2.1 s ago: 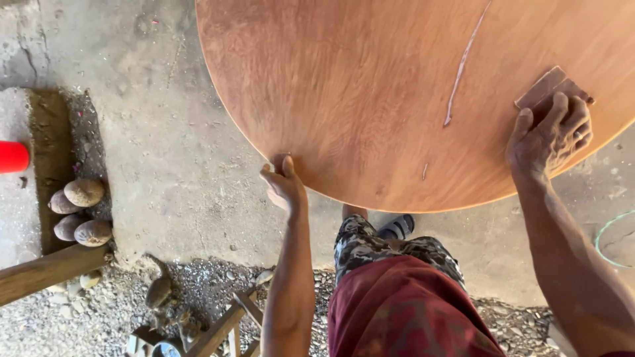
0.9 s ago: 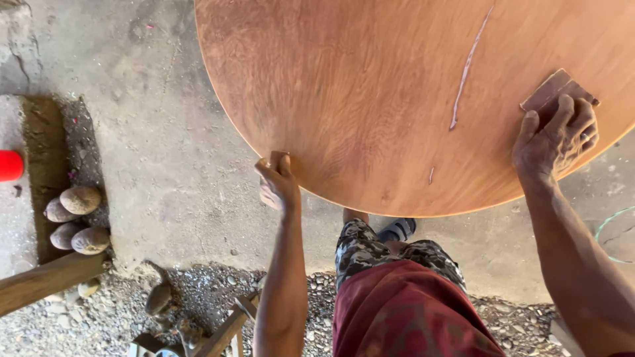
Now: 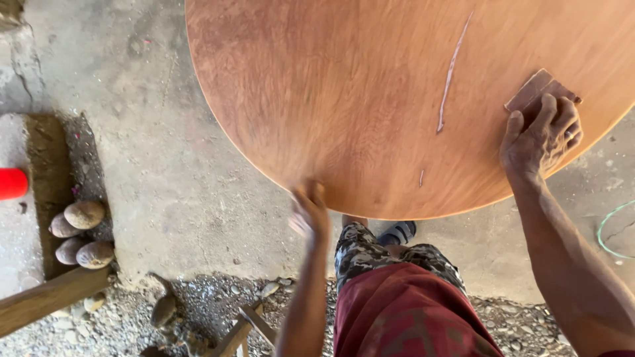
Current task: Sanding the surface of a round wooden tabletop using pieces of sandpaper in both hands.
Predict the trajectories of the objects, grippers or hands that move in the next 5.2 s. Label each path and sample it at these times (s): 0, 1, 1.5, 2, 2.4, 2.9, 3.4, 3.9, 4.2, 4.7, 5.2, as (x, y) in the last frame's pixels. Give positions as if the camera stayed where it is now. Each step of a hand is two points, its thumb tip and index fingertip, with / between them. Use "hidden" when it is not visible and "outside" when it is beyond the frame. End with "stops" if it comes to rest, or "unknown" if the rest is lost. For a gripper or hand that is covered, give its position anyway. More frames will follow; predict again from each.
small folded brown sandpaper: (307, 187) (271, 171) (270, 164) (312, 192) (314, 196) (288, 184) (290, 184) (321, 194) (325, 150) (356, 141) (358, 88)
larger torn brown sandpaper: (541, 97) (540, 96) (542, 96) (543, 93) (542, 95) (543, 96) (541, 98) (543, 100) (535, 104) (529, 114) (528, 119)
left hand: (305, 178)/(288, 185) (288, 171)/(272, 178) (278, 160)/(265, 168) (317, 187)/(307, 193) (313, 191)/(299, 198) (294, 181)/(283, 190) (296, 178)/(286, 187) (325, 193)/(313, 198) (333, 159)/(321, 162) (363, 137)/(353, 134) (362, 93)/(354, 86)

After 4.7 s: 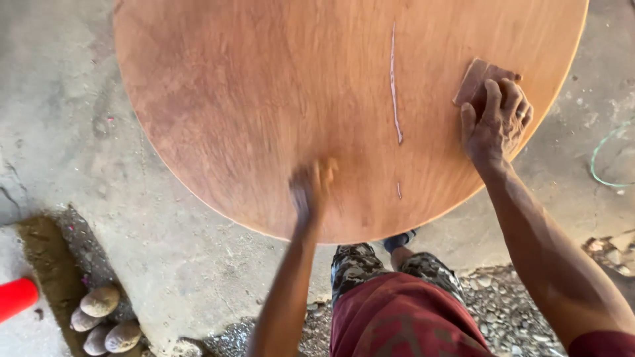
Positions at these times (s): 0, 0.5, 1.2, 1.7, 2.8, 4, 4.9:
small folded brown sandpaper: (323, 168) (310, 115) (322, 89) (312, 210) (359, 192) (379, 148) (400, 195)
larger torn brown sandpaper: (484, 85) (485, 90) (483, 107) (465, 111) (465, 111) (455, 71) (466, 27)
left hand: (329, 161)/(318, 162) (315, 118)/(305, 115) (325, 92)/(316, 86) (316, 213)/(307, 203) (387, 216)/(362, 189) (421, 142)/(384, 133) (441, 211)/(414, 195)
right hand: (468, 109)/(490, 86) (470, 107)/(490, 86) (477, 118)/(502, 92) (389, 209)/(396, 187) (439, 206)/(458, 177) (465, 99)/(470, 66) (459, 44)/(474, 4)

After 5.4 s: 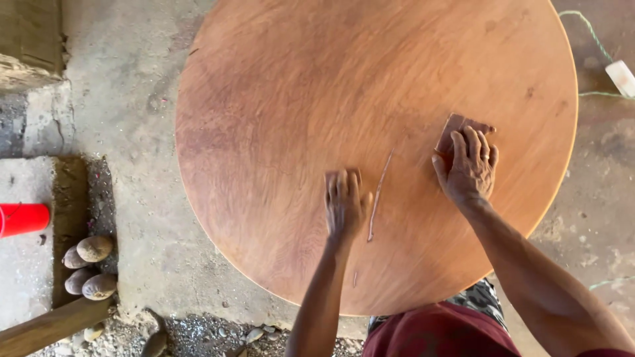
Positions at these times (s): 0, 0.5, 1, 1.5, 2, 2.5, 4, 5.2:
small folded brown sandpaper: (343, 181) (334, 189) (349, 235) (364, 142) (358, 74) (374, 109) (370, 148) (353, 240)
larger torn brown sandpaper: (463, 138) (464, 141) (464, 143) (460, 146) (459, 146) (456, 148) (450, 145) (450, 145)
left hand: (367, 191)/(349, 170) (365, 202)/(344, 180) (382, 255)/(358, 229) (397, 162)/(376, 133) (396, 88)/(368, 64) (405, 129)/(383, 102) (383, 163)/(381, 145) (377, 254)/(365, 233)
right hand: (435, 159)/(455, 133) (438, 159)/(456, 135) (439, 159)/(457, 134) (438, 159)/(457, 133) (437, 156)/(458, 133) (436, 157)/(455, 133) (428, 159)/(446, 135) (423, 166)/(441, 146)

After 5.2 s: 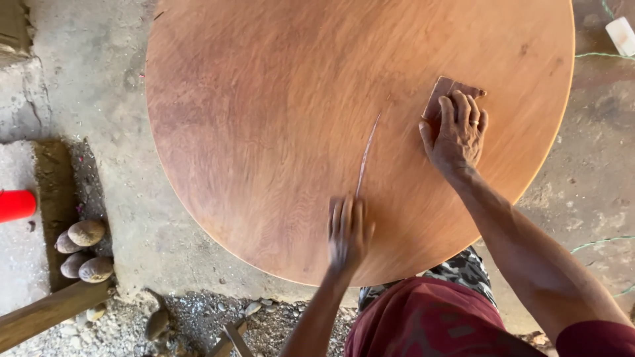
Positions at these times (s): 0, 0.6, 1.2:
small folded brown sandpaper: (346, 208) (351, 202) (356, 173)
left hand: (372, 222)/(359, 201) (375, 219)/(358, 196) (378, 188)/(365, 166)

